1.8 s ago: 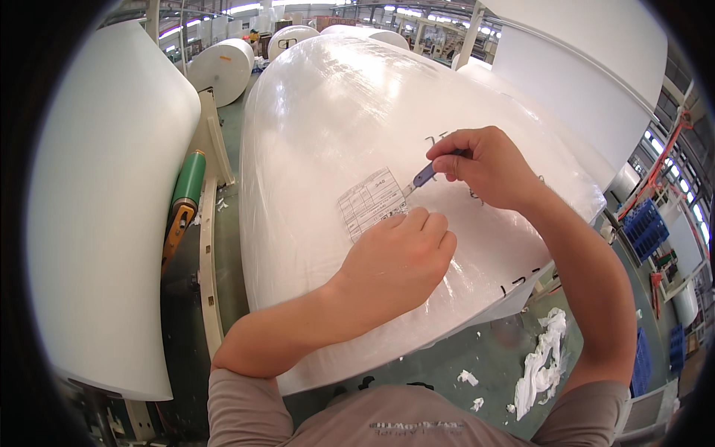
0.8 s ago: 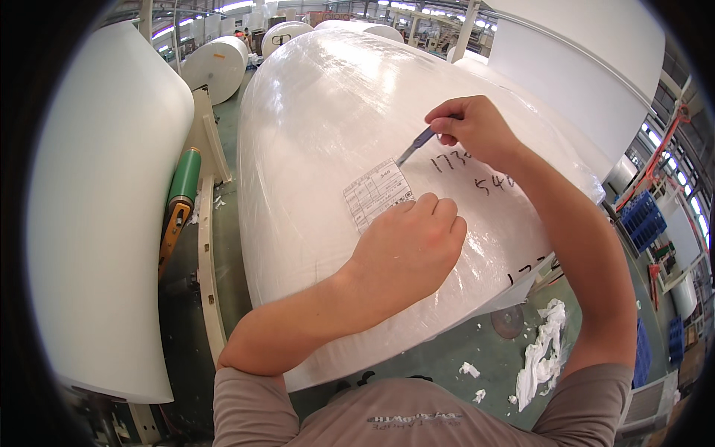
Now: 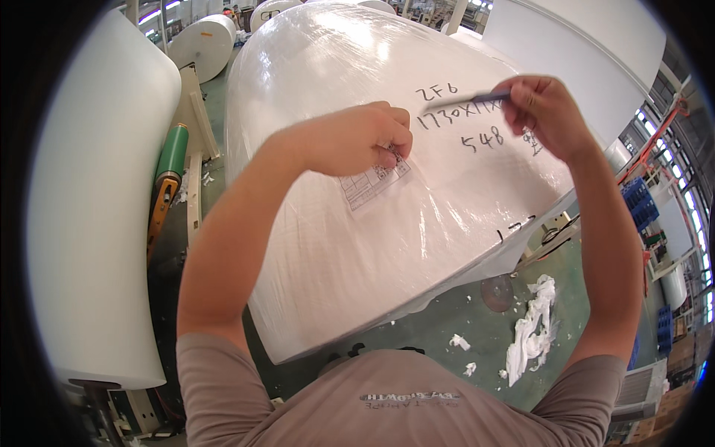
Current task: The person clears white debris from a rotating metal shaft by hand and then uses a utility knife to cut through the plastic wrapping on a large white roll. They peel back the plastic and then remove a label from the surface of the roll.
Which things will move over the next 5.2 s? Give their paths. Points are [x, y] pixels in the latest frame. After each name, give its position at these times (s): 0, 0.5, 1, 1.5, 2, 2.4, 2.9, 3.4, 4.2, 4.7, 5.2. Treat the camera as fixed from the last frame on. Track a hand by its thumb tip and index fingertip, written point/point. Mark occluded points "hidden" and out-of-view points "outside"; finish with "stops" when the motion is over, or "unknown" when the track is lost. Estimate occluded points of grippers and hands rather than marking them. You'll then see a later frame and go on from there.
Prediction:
blue-handled utility knife: [483, 98] [443, 163] [435, 166] [431, 166] [395, 184] [395, 178] [395, 174] [388, 180] [468, 154] [418, 199] [360, 207]
white printed paper label: [373, 180] [373, 184] [376, 186] [371, 180] [354, 170] [351, 171] [348, 164] [342, 160] [367, 153] [356, 150] [365, 152]
left hand: [389, 161]/[396, 155] [403, 164]/[404, 165] [402, 162]/[405, 164] [393, 158]/[394, 157] [376, 146]/[374, 144] [367, 145]/[363, 144] [358, 132]/[359, 132] [359, 125]/[349, 129] [347, 199]/[349, 184] [335, 189]/[335, 171] [339, 184]/[349, 165]
right hand: [506, 86]/[494, 95] [473, 150]/[464, 146] [473, 157]/[463, 156] [470, 159]/[458, 155] [440, 171]/[434, 168] [435, 168]/[435, 166] [433, 164]/[423, 160] [429, 175]/[433, 172] [501, 166]/[505, 160] [473, 194]/[473, 187] [416, 208]/[427, 213]

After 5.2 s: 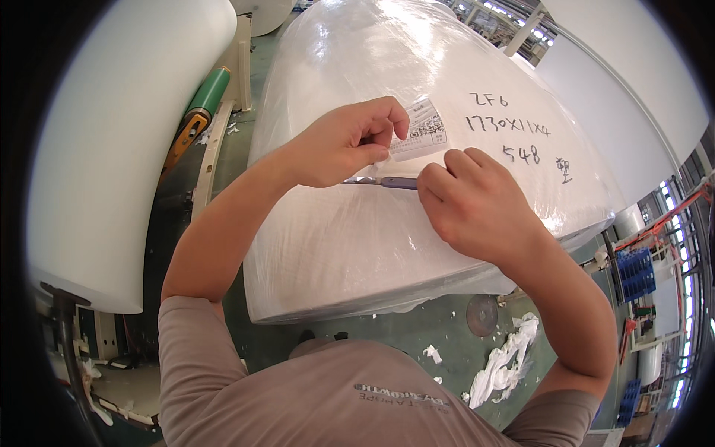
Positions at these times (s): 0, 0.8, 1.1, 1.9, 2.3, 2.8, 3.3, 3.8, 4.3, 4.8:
blue-handled utility knife: [394, 182] [402, 188] [403, 191] [396, 185] [383, 160] [365, 120] [375, 121] [355, 107] [395, 91] [622, 129]
white printed paper label: [414, 132] [409, 126] [414, 141] [407, 121] [393, 108] [365, 69] [369, 62] [372, 37] [384, 42] [388, 36]
scrap of clear plastic film: hidden hidden hidden hidden hidden hidden hidden hidden [379, 50] [371, 29]
left hand: [379, 155]/[395, 140] [374, 148]/[390, 140] [381, 167]/[396, 146] [374, 145]/[360, 142] [359, 128]/[341, 130] [336, 87]/[322, 96] [337, 59]/[325, 69] [343, 22]/[330, 32] [356, 16]/[345, 24] [340, 30]/[330, 43]
right hand: [447, 199]/[456, 205] [451, 206]/[457, 210] [449, 209]/[457, 213] [448, 214]/[450, 206] [422, 181]/[430, 186] [410, 147]/[414, 154] [409, 138]/[405, 141] [389, 129]/[393, 135] [429, 98]/[433, 100] [616, 148]/[617, 140]

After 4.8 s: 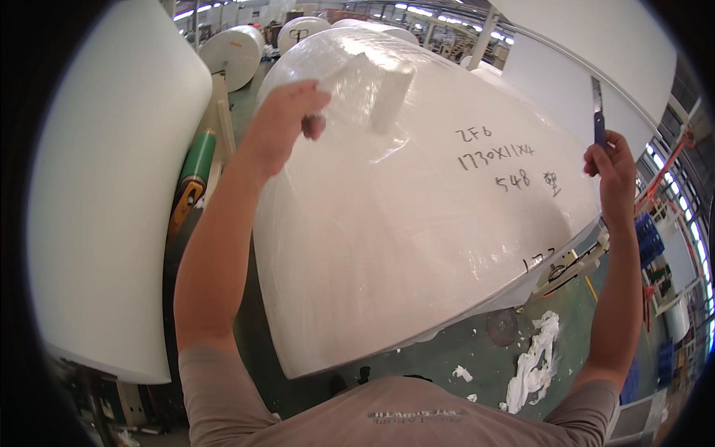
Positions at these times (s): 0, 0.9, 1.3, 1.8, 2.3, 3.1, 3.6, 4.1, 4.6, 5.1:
blue-handled utility knife: [600, 125] [531, 373] [540, 376] [554, 360] [542, 370] hidden hidden [536, 348] [541, 378] [583, 397]
white printed paper label: [372, 92] [518, 372] [528, 373] [537, 367] [527, 381] [510, 405] [509, 409] [509, 361] [524, 385] [575, 393]
clear plastic roll wrapping: [402, 179] [402, 179] [402, 179] [393, 194] [361, 188] [430, 169] [434, 166] [335, 214] [271, 199] [271, 199]
scrap of clear plastic film: [355, 87] [514, 376] [523, 368] hidden hidden hidden hidden hidden hidden [576, 389]
left hand: [326, 93]/[318, 108] [500, 385]/[500, 381] [517, 363]/[523, 353] [546, 270]/[545, 273] [583, 265]/[586, 268] [574, 193]/[576, 186] [582, 183]/[574, 177] [391, 277]/[401, 250] [528, 402]/[541, 372] [578, 380]/[576, 383]
right hand: [597, 146]/[597, 137] [521, 380]/[518, 378] [531, 379]/[530, 379] [544, 362]/[543, 362] [534, 374]/[534, 375] [525, 405]/[527, 400] [526, 412]/[526, 408] [522, 366]/[523, 361] [535, 379]/[530, 378] [578, 399]/[578, 397]

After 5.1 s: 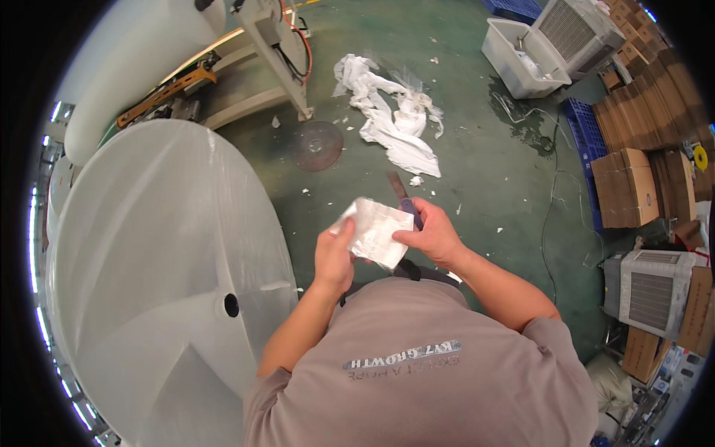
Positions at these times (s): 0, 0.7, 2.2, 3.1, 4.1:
blue-handled utility knife: [408, 206] [429, 81] outside outside outside
white printed paper label: [375, 232] [410, 88] outside outside outside
scrap of clear plastic film: [369, 228] [409, 94] outside outside outside
left hand: [350, 221]/[362, 214] [401, 83]/[413, 84] outside outside outside
right hand: [394, 233]/[397, 217] [412, 87]/[415, 89] outside outside outside

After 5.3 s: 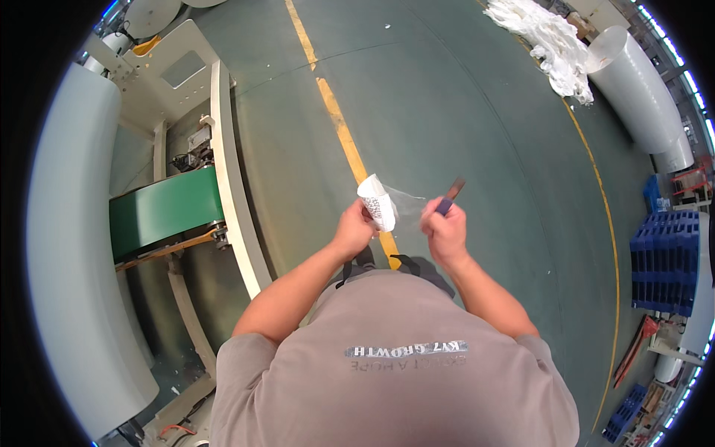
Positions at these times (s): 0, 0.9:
blue-handled utility knife: [446, 203] [318, 19]
white printed paper label: [377, 203] [285, 75]
scrap of clear plastic film: [408, 207] [305, 50]
left hand: [378, 226]/[381, 210] [285, 78]/[287, 80]
right hand: [425, 215]/[427, 216] [314, 27]/[317, 27]

